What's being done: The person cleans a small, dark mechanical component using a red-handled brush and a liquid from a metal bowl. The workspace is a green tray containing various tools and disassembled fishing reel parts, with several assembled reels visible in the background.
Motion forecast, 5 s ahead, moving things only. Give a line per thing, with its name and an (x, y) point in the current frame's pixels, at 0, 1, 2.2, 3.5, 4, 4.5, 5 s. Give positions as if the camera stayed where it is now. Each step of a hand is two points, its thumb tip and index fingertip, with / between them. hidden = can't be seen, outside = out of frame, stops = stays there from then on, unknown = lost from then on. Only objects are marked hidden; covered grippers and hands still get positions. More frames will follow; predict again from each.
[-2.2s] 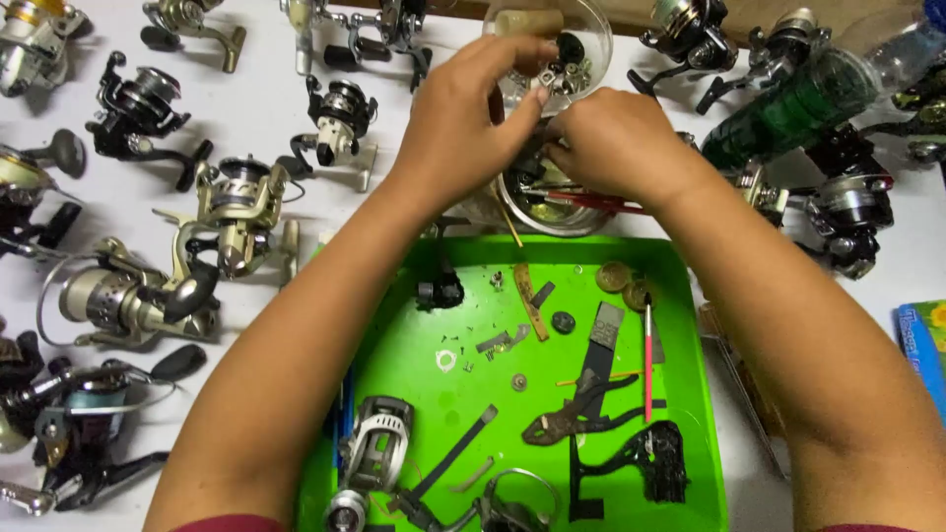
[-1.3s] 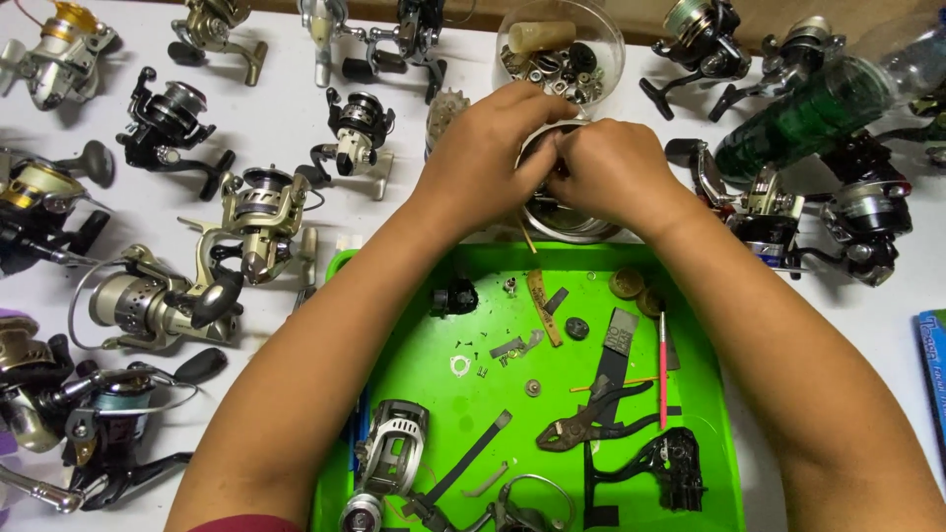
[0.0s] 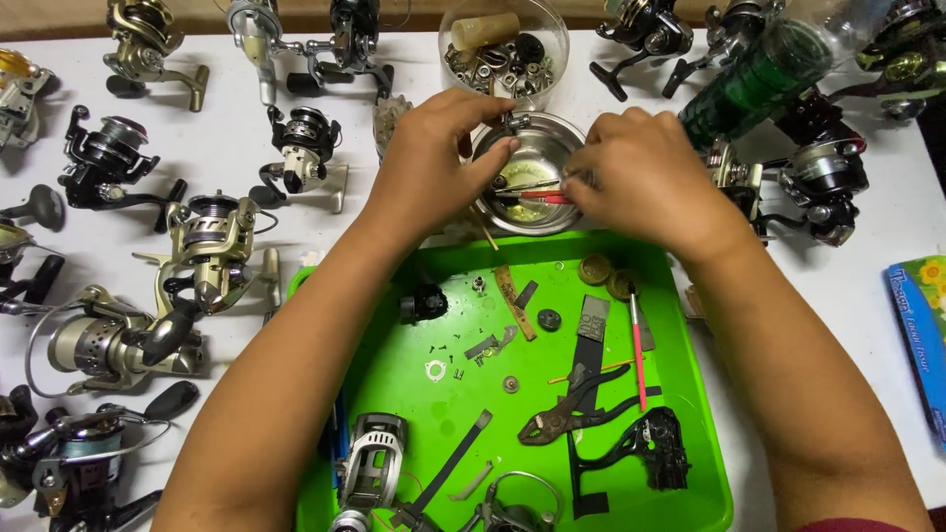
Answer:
small dark gear with shaft: (513, 121) (506, 130) (519, 144) stops
red-handled brush: (550, 194) (574, 169) (579, 133) (625, 151) (621, 155) stops
left hand: (513, 142)/(514, 104) (502, 152)/(510, 110) (511, 161)/(518, 132) (509, 155)/(521, 125) (510, 159)/(519, 131) (514, 158)/(526, 125) (515, 162)/(526, 131)
right hand: (564, 185)/(565, 172) (583, 188)/(564, 169) (548, 154)/(538, 139) (572, 145)/(573, 143) (567, 148)/(567, 149) stops

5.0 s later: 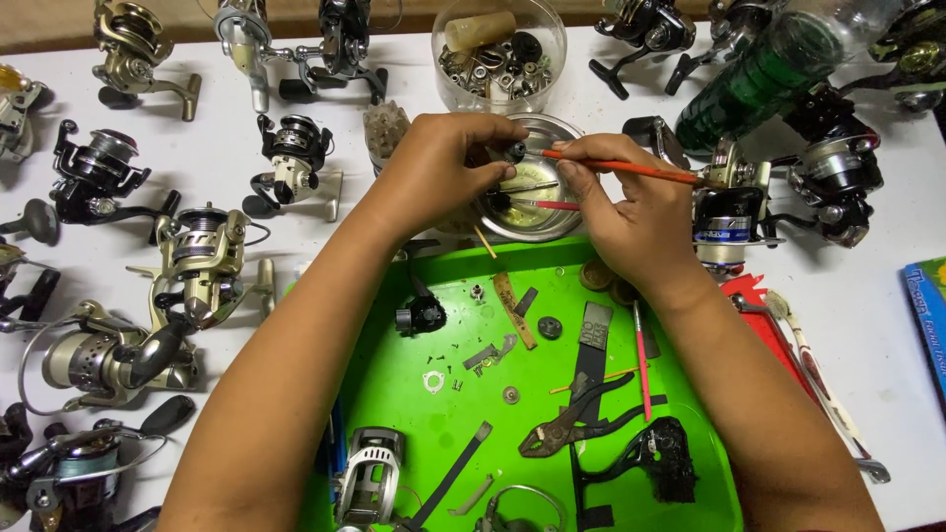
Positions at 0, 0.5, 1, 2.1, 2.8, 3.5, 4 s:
red-handled brush: (621, 164) (616, 167) (625, 162) (648, 137) (622, 119) (590, 139) (597, 135)
right hand: (562, 154)/(559, 156) (562, 156)/(560, 155) (569, 160)/(564, 155) (580, 146)/(581, 146) (574, 143)/(571, 143) (560, 158)/(538, 151) (564, 152)/(553, 144)

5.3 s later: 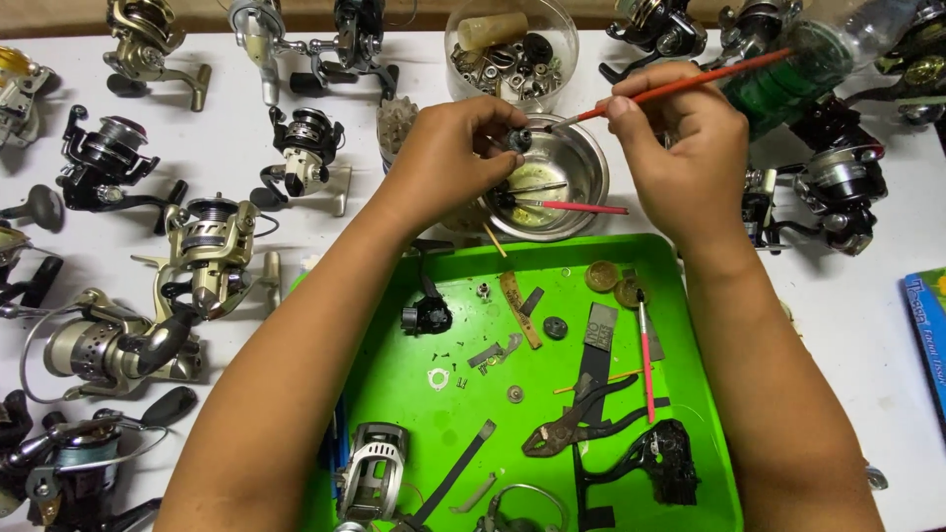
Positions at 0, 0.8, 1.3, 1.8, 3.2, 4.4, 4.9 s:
red-handled brush: (673, 87) (650, 124) (654, 129) (647, 135) (643, 135) (651, 139) (650, 141)
right hand: (619, 97)/(616, 100) (592, 125)/(590, 128) (593, 129)/(591, 132) (593, 130)/(591, 132) (592, 129)/(595, 125) (585, 136)/(589, 136) (594, 136)/(594, 133)

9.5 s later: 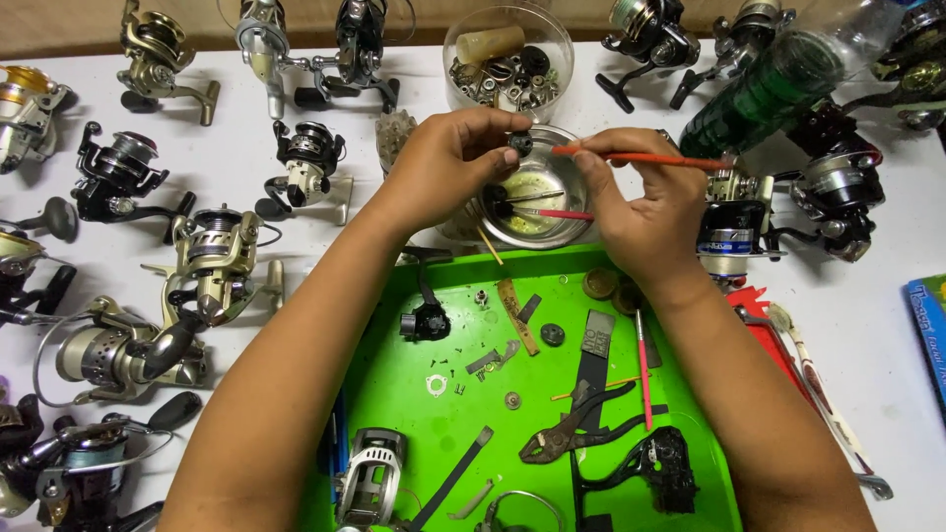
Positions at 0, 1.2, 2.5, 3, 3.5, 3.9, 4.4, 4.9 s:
red-handled brush: (641, 157) (641, 160) (639, 162) (667, 140) (572, 183) (649, 146) (646, 152) (634, 161)
left hand: (512, 155)/(526, 125) (513, 162)/(524, 130) (511, 155)/(532, 140) (506, 153)/(524, 136) (504, 157)/(524, 137) (508, 166)/(519, 139) (512, 164)/(517, 135) (530, 164)/(515, 153)
right hand: (582, 147)/(588, 146) (583, 156)/(590, 154) (586, 151)/(589, 150) (605, 136)/(605, 139) (541, 196)/(539, 184) (602, 138)/(599, 142) (593, 147)/(590, 152) (580, 154)/(580, 154)

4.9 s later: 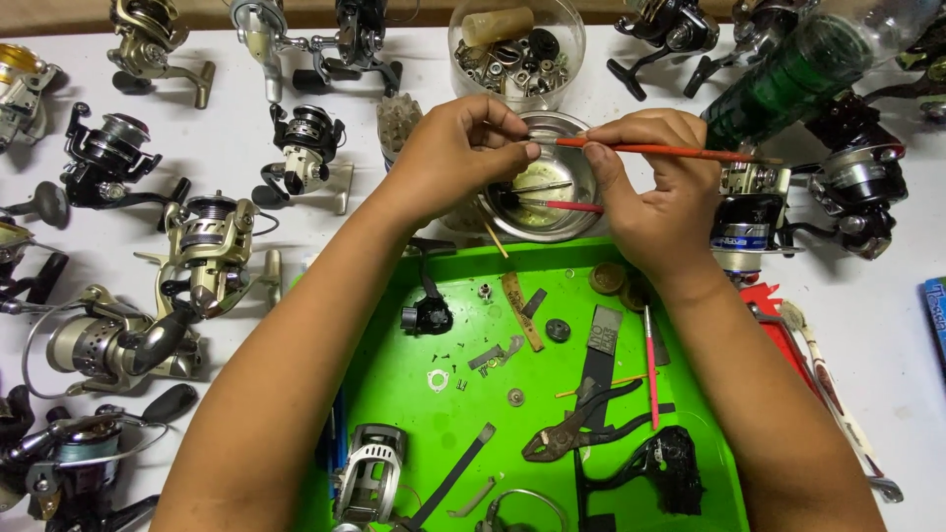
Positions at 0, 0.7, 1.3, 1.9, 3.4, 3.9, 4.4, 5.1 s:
red-handled brush: (650, 149) (645, 154) (665, 131) (587, 174) (653, 159) (653, 159) (660, 157) (655, 152)
left hand: (538, 151)/(522, 140) (529, 142)/(526, 123) (532, 142)/(531, 123) (523, 165)/(526, 130) (529, 152)/(530, 121) (528, 148)/(526, 119) (524, 139)/(527, 118) (537, 148)/(523, 120)
right hand: (593, 141)/(593, 141) (586, 147)/(587, 145) (615, 125)/(612, 130) (554, 187)/(550, 176) (593, 143)/(593, 143) (594, 143)/(594, 149) stops

